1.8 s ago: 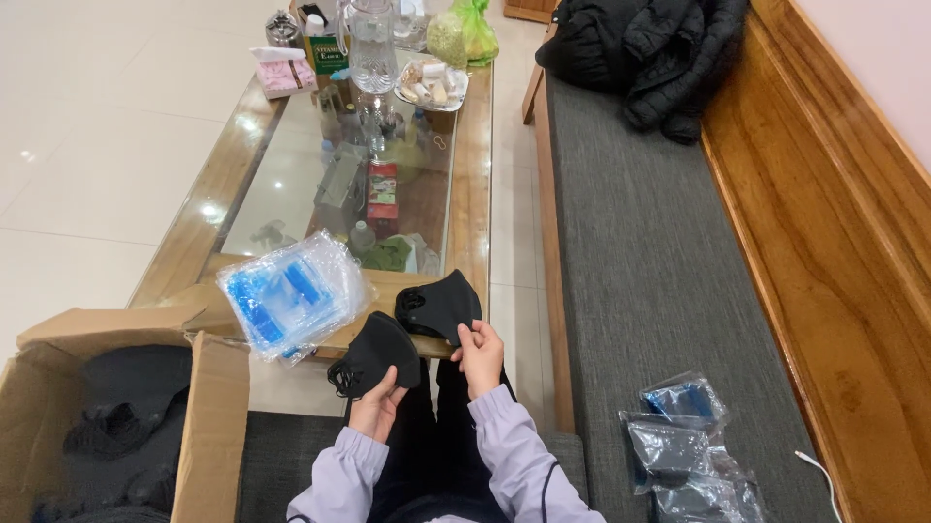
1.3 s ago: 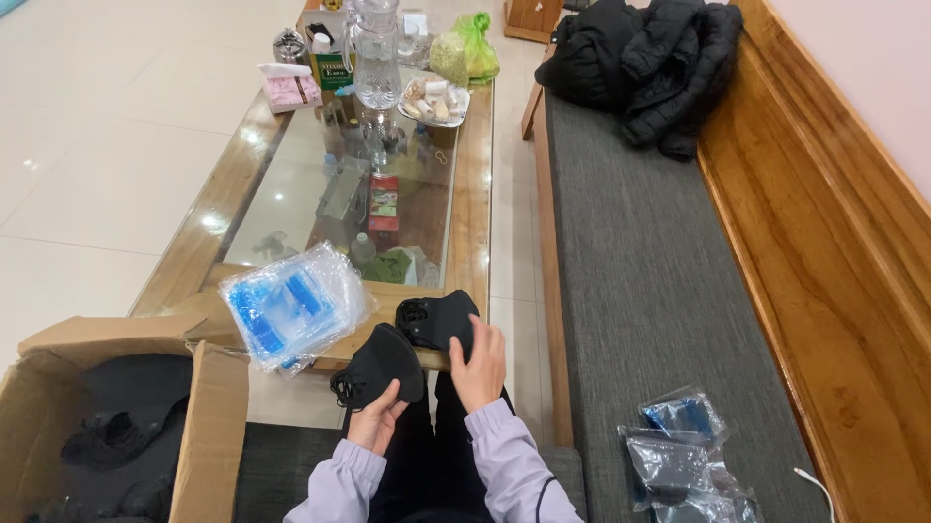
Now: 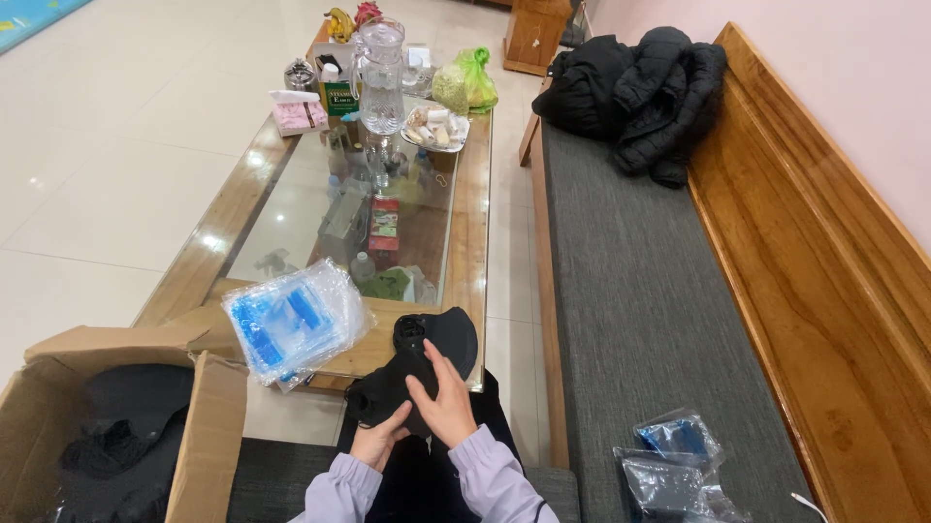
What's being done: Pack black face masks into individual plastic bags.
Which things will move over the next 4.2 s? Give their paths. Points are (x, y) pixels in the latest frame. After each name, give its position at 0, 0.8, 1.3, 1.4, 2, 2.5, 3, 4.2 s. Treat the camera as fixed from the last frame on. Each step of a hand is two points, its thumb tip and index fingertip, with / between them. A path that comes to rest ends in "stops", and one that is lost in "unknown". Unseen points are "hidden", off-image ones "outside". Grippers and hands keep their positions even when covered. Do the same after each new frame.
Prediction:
stack of black face masks: (390, 392) (391, 397) (383, 391) (375, 394) (374, 392) (367, 384) (371, 386) (386, 390)
black face mask: hidden hidden hidden (393, 374) (388, 374) (442, 339) stops
left hand: (409, 405)/(401, 385) (417, 416)/(408, 393) (407, 406)/(401, 387) (402, 404)/(393, 387) (401, 403)/(391, 384) (380, 395)/(385, 385) (384, 399)/(387, 385) (402, 408)/(391, 386)
right hand: (411, 377)/(425, 339) (419, 374)/(413, 365) (412, 392)/(409, 377) (409, 398)/(407, 380) (415, 400)/(405, 390) (456, 366)/(460, 364) (465, 365)/(468, 364) (439, 370)/(446, 342)

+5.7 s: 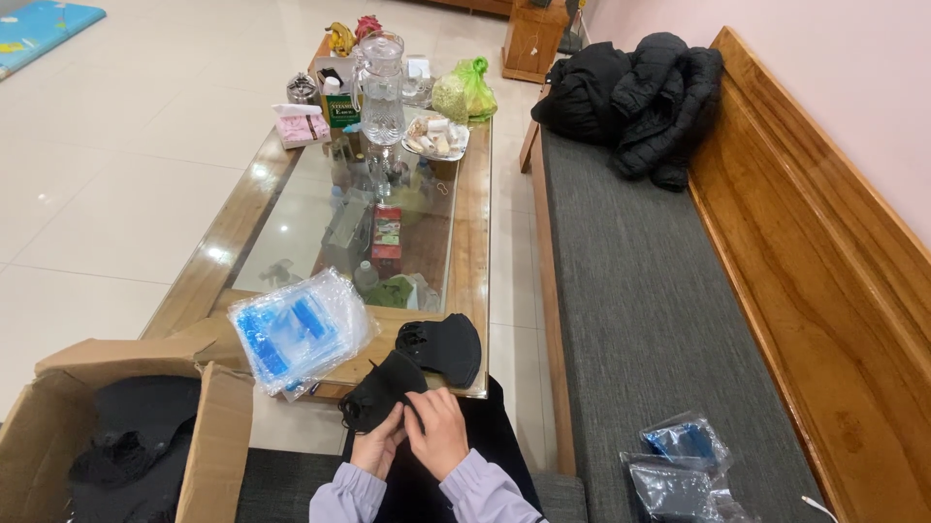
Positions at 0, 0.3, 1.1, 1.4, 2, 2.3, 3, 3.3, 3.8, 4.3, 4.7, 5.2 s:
black face mask: (393, 381) (393, 380) (445, 345) (445, 346) (441, 344) (441, 344) (441, 344) (441, 344) (441, 344) hidden hidden hidden
black face mask: hidden hidden hidden hidden hidden hidden hidden (388, 384) (395, 387) (443, 341) stops
right hand: (407, 408)/(407, 395) (416, 403)/(414, 392) (459, 366)/(471, 358) (460, 366)/(472, 356) (456, 367)/(471, 351) (424, 384)/(428, 362) (413, 400)/(413, 390) (406, 414)/(401, 403) (417, 405)/(413, 397) (458, 361)/(467, 351) (461, 363)/(478, 342) (458, 366)/(464, 340)

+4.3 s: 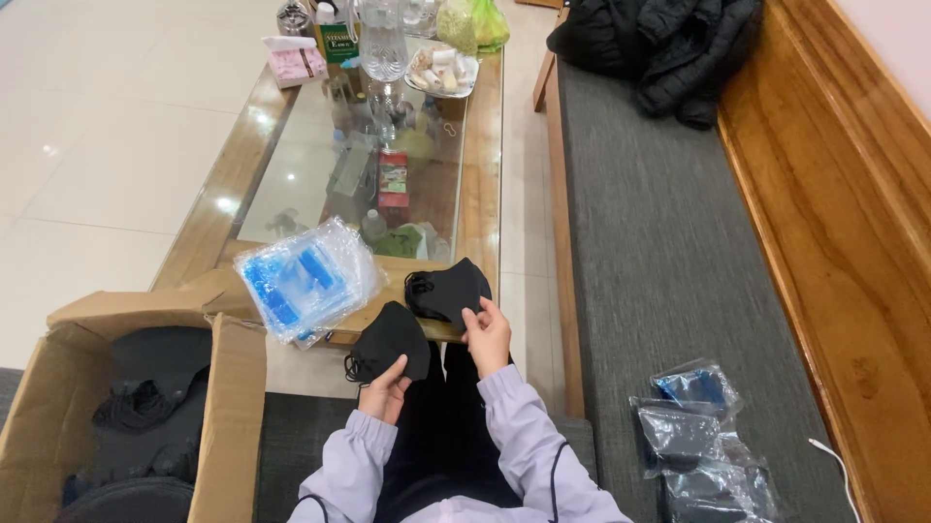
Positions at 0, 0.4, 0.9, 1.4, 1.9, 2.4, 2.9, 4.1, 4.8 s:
stack of black face masks: (390, 344) (396, 348) (399, 347) (401, 348) (404, 349) (403, 355) (391, 350) (402, 361) (396, 355)
black face mask: hidden hidden hidden hidden hidden hidden (401, 337) (448, 293) (447, 292)
left hand: (409, 357)/(399, 343) (413, 364)/(403, 340) (411, 361)/(403, 342) (415, 363)/(400, 341) (416, 363)/(406, 344) (423, 367)/(410, 346) (412, 360)/(399, 345) (417, 376)/(403, 352) (418, 368)/(392, 346)
right hand: (467, 310)/(476, 300) (470, 312)/(487, 290) (467, 314)/(473, 289) (467, 316)/(473, 291) (440, 336)/(442, 313) (430, 345)/(428, 314) (416, 364)/(413, 352) (467, 308)/(479, 299) (472, 302)/(468, 301)

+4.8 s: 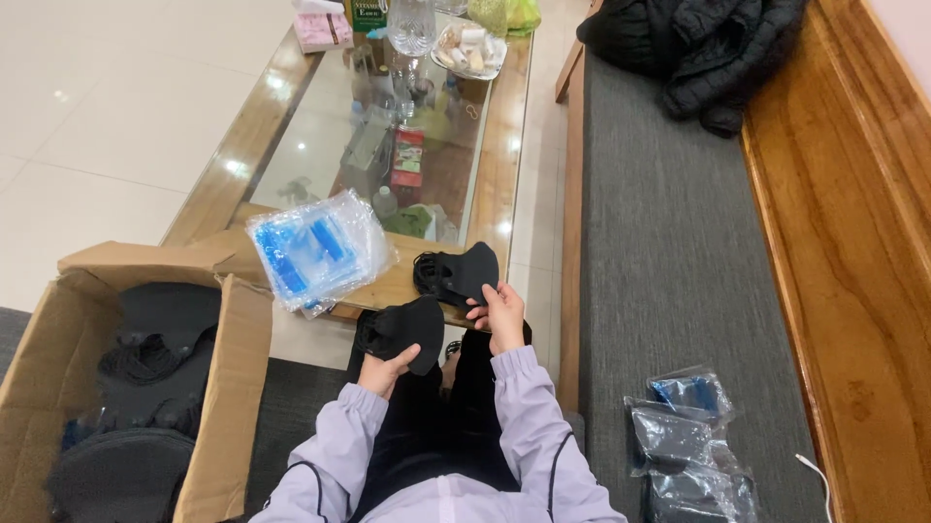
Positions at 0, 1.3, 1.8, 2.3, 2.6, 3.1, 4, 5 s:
black face mask: hidden hidden hidden hidden hidden (421, 331) (461, 277) (457, 274)
left hand: (425, 346)/(401, 322) (413, 346)/(394, 327) (436, 354)/(417, 334) (442, 354)/(426, 334) (442, 356)/(428, 338) (441, 357)/(427, 338) (413, 341)/(407, 341) (414, 345)/(394, 324)
right hand: (485, 285)/(481, 284) (470, 378)/(462, 369) (442, 367)/(459, 341) (453, 326)/(460, 295) (447, 329)/(449, 295) (446, 329)/(443, 325) (467, 304)/(469, 298) (477, 296)/(483, 276)

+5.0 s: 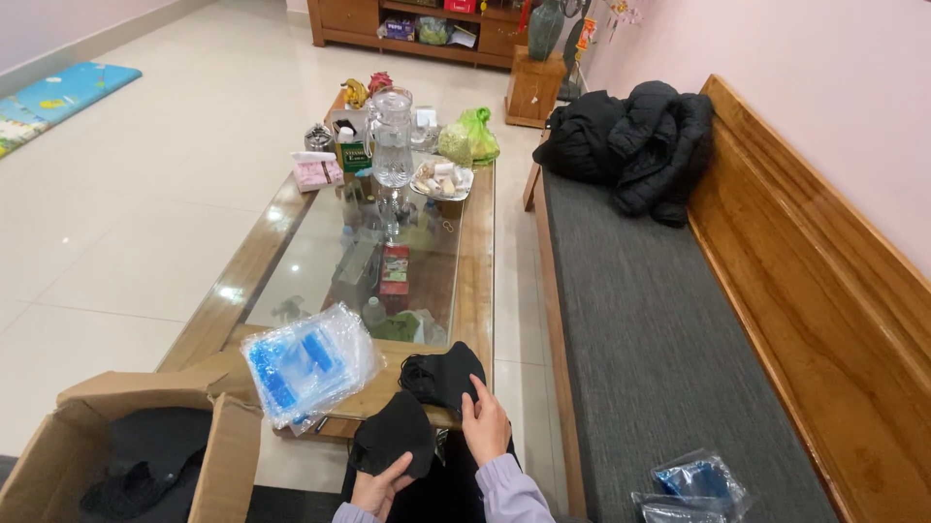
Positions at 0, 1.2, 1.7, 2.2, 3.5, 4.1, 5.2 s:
black face mask: hidden hidden (398, 418) (401, 419) (440, 373) stops
left hand: (408, 454)/(387, 434) (414, 460)/(406, 438) (406, 452)/(399, 431) (406, 454)/(405, 442) (401, 451)/(392, 457) (409, 454)/(402, 441) (400, 451)/(393, 439)
right hand: (467, 396)/(471, 376) (428, 438)/(426, 409) (413, 450)/(413, 437) (436, 420)/(420, 414) (461, 385)/(466, 367) (421, 438)/(422, 403) (414, 446)/(418, 410)

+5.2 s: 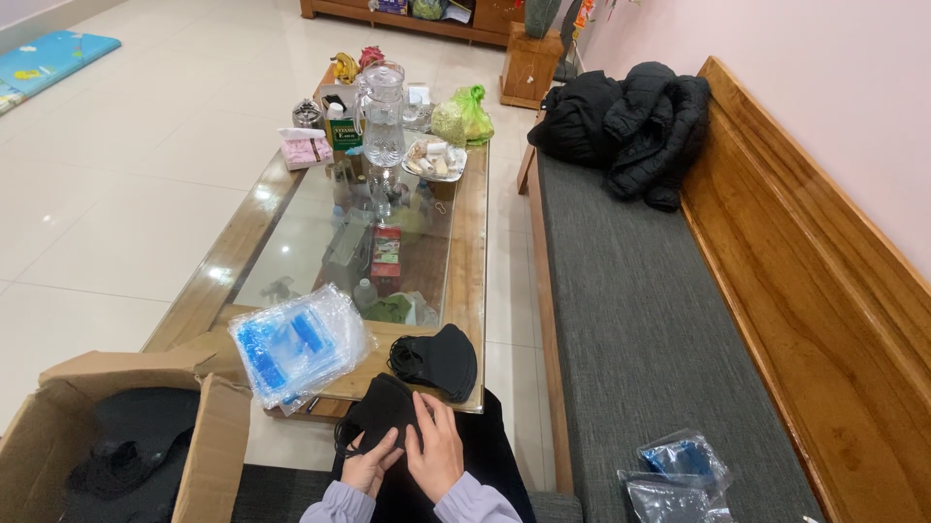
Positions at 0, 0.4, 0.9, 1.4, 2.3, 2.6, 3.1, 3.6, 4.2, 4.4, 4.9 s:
black face mask: hidden hidden hidden (387, 405) (440, 353) stops
right hand: (410, 427)/(414, 392) (410, 429)/(414, 393) (409, 432)/(412, 397) (403, 426)/(408, 417) (460, 365)/(465, 361) (460, 369)/(469, 355) (436, 382)/(435, 353) (438, 383)/(438, 354) (414, 412)/(416, 379) (416, 415)/(412, 382) (400, 434)/(395, 419)

